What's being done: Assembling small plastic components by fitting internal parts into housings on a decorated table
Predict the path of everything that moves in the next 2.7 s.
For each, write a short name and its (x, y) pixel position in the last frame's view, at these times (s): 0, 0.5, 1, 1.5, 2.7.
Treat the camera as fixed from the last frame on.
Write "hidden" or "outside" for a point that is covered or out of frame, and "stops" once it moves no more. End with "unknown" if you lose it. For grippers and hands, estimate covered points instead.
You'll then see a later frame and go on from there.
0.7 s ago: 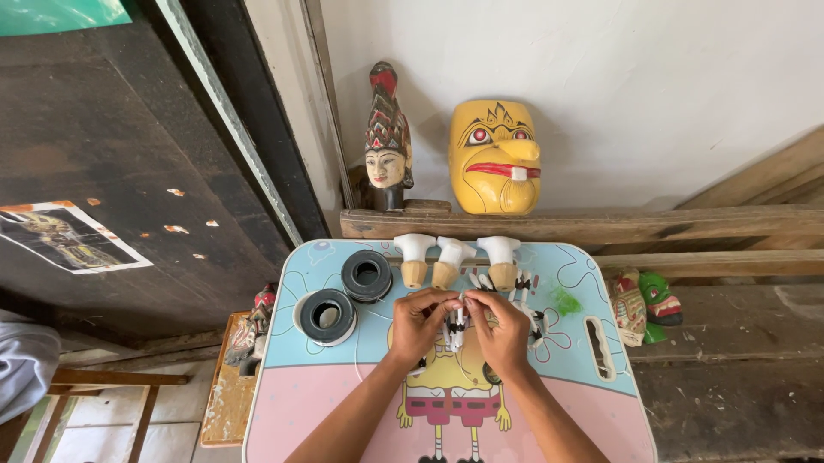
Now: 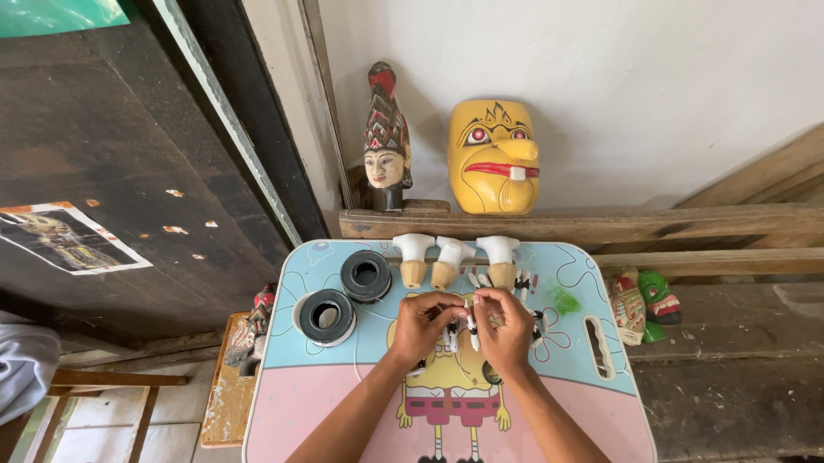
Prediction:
small white puppet arm with black band: (472, 328) (470, 325) (462, 322) stops

